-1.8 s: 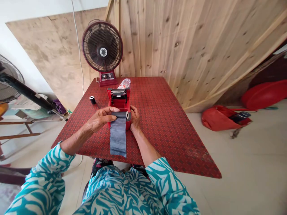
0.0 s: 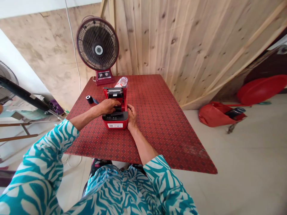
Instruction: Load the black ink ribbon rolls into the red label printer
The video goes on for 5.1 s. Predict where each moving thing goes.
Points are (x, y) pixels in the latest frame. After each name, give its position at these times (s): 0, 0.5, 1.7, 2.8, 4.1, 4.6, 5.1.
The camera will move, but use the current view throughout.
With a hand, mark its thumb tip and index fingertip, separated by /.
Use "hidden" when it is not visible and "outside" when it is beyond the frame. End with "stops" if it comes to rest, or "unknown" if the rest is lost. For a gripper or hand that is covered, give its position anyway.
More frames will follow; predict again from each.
left hand: (113, 110)/(120, 108) (115, 110)/(116, 107) (110, 125)/(113, 125) (104, 112)/(104, 107) (106, 115)/(108, 102) (106, 116)/(108, 102) (105, 113)/(108, 108)
right hand: (128, 109)/(126, 105) (128, 108)/(125, 105) (129, 104)/(129, 102) (125, 103)/(127, 99) (129, 106)/(127, 104) stops

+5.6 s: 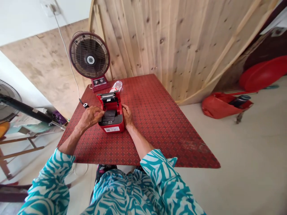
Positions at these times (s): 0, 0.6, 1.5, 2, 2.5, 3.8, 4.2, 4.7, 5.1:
black ink ribbon roll: (110, 114) (112, 109) (105, 107) (91, 96) (94, 103) stops
black ink ribbon roll: (86, 106) (86, 106) (86, 106) (86, 106) (86, 106) (99, 112) (110, 111) stops
left hand: (104, 112)/(104, 115) (110, 112)/(114, 111) (102, 110)/(104, 105) (92, 102)/(91, 98) (90, 100)/(89, 97) (98, 116)/(94, 109) (111, 113)/(109, 110) (107, 113)/(111, 112) (110, 113)/(111, 110)

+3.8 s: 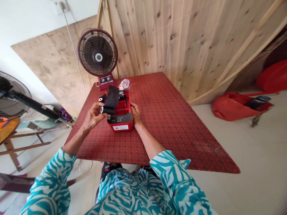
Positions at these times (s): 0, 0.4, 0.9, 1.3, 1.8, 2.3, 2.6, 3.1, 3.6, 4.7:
black ink ribbon roll: (108, 110) (118, 110) (119, 111) (119, 110) (119, 110) (120, 110) (118, 107) (111, 110) (115, 111) (121, 106)
left hand: (107, 113)/(103, 107) (119, 111)/(117, 108) (114, 112)/(118, 110) (117, 111)/(118, 109) (116, 113)/(120, 110) (116, 113)/(120, 110) (116, 112)/(118, 107) (111, 114)/(111, 101) (111, 116)/(107, 97) (119, 112)/(121, 107)
right hand: (131, 107)/(129, 103) (131, 106)/(128, 103) (131, 107)/(128, 103) (131, 107)/(129, 104) (131, 107)/(128, 103) (131, 107)/(129, 104) (131, 106)/(129, 103) (135, 104)/(132, 101) (125, 108)/(122, 105) (138, 105)/(136, 103)

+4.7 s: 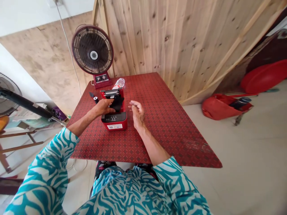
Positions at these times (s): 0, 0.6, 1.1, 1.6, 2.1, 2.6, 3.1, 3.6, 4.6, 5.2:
black ink ribbon roll: (115, 105) (116, 108) (114, 109) (111, 117) (113, 118) hidden hidden hidden hidden (113, 106)
left hand: (114, 111)/(115, 107) (114, 113)/(117, 107) (114, 114)/(117, 111) (102, 97)/(101, 92) (101, 95)/(103, 91) (106, 110)/(103, 99) (107, 111)/(107, 103) (104, 110)/(107, 105) (105, 118)/(107, 104) (104, 112)/(106, 105)
right hand: (131, 105)/(130, 102) (127, 107)/(127, 102) (117, 107)/(115, 107) (117, 122)/(114, 124) (118, 126)/(113, 126) (125, 111)/(125, 104) (123, 108)/(125, 103) (123, 109)/(125, 103) (129, 110)/(128, 107) (129, 110)/(127, 107)

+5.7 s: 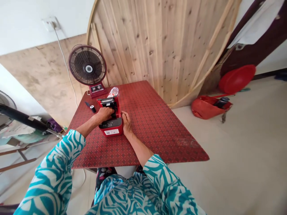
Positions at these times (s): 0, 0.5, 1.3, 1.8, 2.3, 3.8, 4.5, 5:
black ink ribbon roll: (93, 109) (93, 109) (93, 109) (93, 109) (89, 109) (109, 117) (109, 117) (111, 114)
black ink ribbon roll: (112, 113) (102, 109) (90, 115) stops
left hand: (110, 117)/(113, 115) (99, 114)/(102, 108) (90, 109)/(89, 109) (94, 109)/(92, 107) (88, 114)/(82, 110) (109, 113)/(108, 112) (109, 117)/(110, 114) (105, 117)/(107, 110)

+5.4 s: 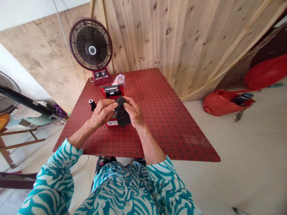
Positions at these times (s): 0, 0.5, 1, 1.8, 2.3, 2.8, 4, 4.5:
red label printer with black lid: (113, 106) (113, 106) (113, 106) (113, 106) (113, 106) (113, 106) (116, 112) (116, 111)
black ink ribbon roll: (120, 106) (118, 109) (103, 103) (114, 104) (114, 106) (110, 112) hidden hidden
left hand: (113, 111)/(116, 105) (116, 112)/(117, 104) (108, 103)/(105, 98) (113, 109)/(114, 104) (112, 108)/(114, 106) (98, 101)/(100, 97) (105, 108)/(104, 98) (106, 108)/(107, 101)
right hand: (123, 103)/(120, 98) (120, 107)/(117, 102) (139, 91)/(136, 89) (133, 100)/(131, 99) (116, 109)/(112, 100) (116, 118)/(114, 120) (126, 110)/(126, 105) (125, 105)/(126, 99)

